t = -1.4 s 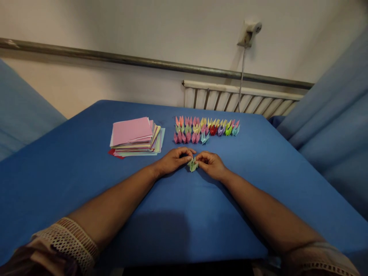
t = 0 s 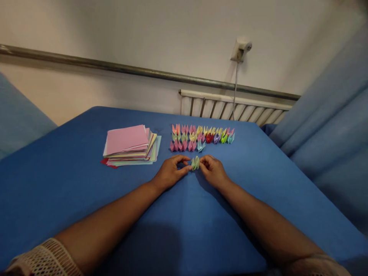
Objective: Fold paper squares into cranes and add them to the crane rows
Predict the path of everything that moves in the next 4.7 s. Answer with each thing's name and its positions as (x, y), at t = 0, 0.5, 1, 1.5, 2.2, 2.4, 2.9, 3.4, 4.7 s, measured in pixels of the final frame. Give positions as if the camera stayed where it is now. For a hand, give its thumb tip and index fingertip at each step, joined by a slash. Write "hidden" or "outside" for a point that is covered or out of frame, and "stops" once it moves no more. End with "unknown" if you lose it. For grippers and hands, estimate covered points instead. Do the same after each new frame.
light green paper crane: (195, 163) (192, 167) (192, 168) (199, 161) (208, 145) stops
left hand: (192, 167)/(191, 161) (191, 166)/(192, 169) (189, 166)/(190, 169) (189, 168)/(190, 164) (187, 167)/(188, 166) stops
right hand: (200, 164)/(199, 166) (196, 168)/(196, 170) (197, 169)/(196, 171) (205, 163)/(203, 164) (212, 146)/(211, 146) stops

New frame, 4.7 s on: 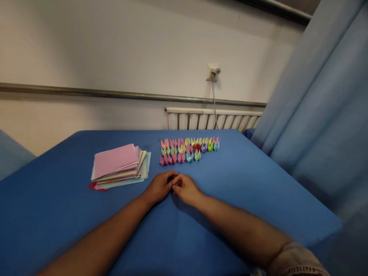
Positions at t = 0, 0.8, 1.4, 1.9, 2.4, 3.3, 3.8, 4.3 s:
pink paper square: (115, 159) (118, 153) (150, 155) (187, 180) (185, 176) (183, 191) (186, 181) (189, 181)
left hand: (177, 180)/(181, 178) (125, 161)/(121, 161) (145, 163)/(146, 160) (173, 184)/(177, 189) (167, 173)/(172, 167) (171, 198)/(177, 195) (173, 186)/(169, 187) (179, 187)/(184, 184)

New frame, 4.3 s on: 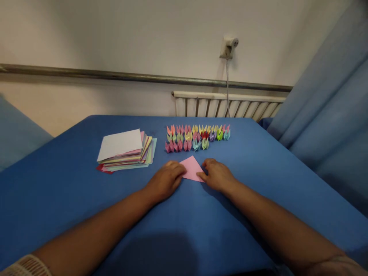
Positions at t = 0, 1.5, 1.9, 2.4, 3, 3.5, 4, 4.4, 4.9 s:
pink paper square: (191, 169) (184, 168) (187, 171) (187, 172) (184, 166) (180, 167) (180, 167) (185, 165) (187, 166)
left hand: (181, 176)/(187, 173) (178, 170)/(176, 155) (180, 172)/(181, 175) (182, 174)/(181, 175) (178, 166)/(176, 169) (191, 200)/(189, 175) (178, 194)/(169, 171) (194, 197)/(187, 171) (186, 183)/(184, 167)
right hand: (200, 174)/(203, 168) (193, 169)/(194, 172) (194, 167)/(196, 174) (195, 167)/(200, 176) (192, 172)/(189, 163) (183, 194)/(180, 176) (184, 193)/(180, 176) (197, 188)/(196, 178) (196, 172)/(200, 169)

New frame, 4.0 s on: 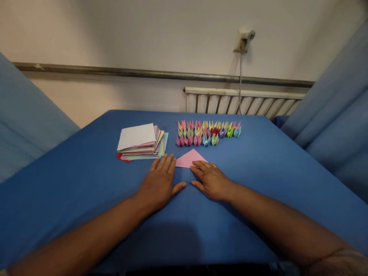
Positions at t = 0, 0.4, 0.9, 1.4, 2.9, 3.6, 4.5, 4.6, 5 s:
pink paper square: (190, 159) (194, 157) (196, 159) (193, 164) (197, 176) (197, 163) (199, 156) stops
left hand: (187, 183)/(179, 163) (202, 188)/(196, 164) (195, 174)/(193, 160) (189, 166)/(195, 163) (185, 175)/(191, 172) (187, 164)/(183, 161) (195, 161)/(196, 161) stops
right hand: (192, 183)/(189, 167) (205, 180)/(204, 171) (205, 165)/(208, 163) (201, 172)/(198, 172) (205, 200)/(198, 168) (210, 168)/(213, 165) (201, 158)/(208, 154) (201, 158)/(208, 154) (203, 160)/(211, 153)

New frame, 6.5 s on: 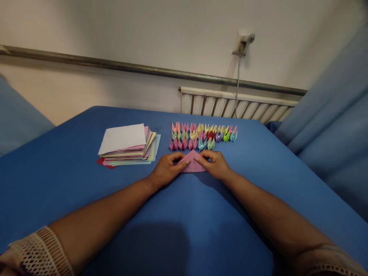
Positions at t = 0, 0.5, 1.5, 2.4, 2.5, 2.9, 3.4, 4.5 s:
left hand: (190, 162)/(190, 163) (189, 160)/(189, 164) (190, 162)/(187, 164) (192, 183)/(195, 167) (198, 201)/(198, 174) (187, 202)/(175, 175) (196, 202)/(192, 171) (192, 185)/(187, 163)
right hand: (195, 158)/(199, 165) (195, 159)/(199, 165) (196, 157)/(200, 162) (190, 188)/(187, 174) (190, 187)/(187, 174) (191, 188)/(188, 174) (202, 185)/(200, 178) (187, 177)/(192, 160)

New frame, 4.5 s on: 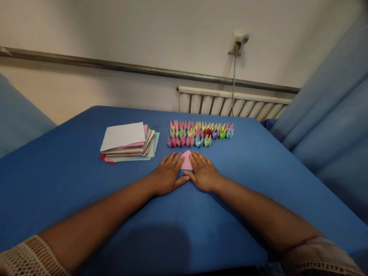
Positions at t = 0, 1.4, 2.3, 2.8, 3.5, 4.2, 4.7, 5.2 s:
pink paper square: (187, 161) (187, 160) (186, 164) (190, 169) (189, 173) (188, 168) (188, 162) (188, 161)
left hand: (189, 179)/(184, 159) (181, 171)/(180, 151) (174, 162)/(171, 156) (183, 187)/(190, 172) (185, 188)/(186, 178) (173, 186)/(185, 174) (177, 167)/(175, 153) (185, 186)/(192, 167)
right hand: (184, 172)/(189, 156) (194, 164)/(195, 160) (197, 167)/(200, 162) (204, 165)/(202, 157) (204, 192)/(193, 174) (207, 178)/(198, 175) (204, 164)/(206, 166) (182, 183)/(187, 161)

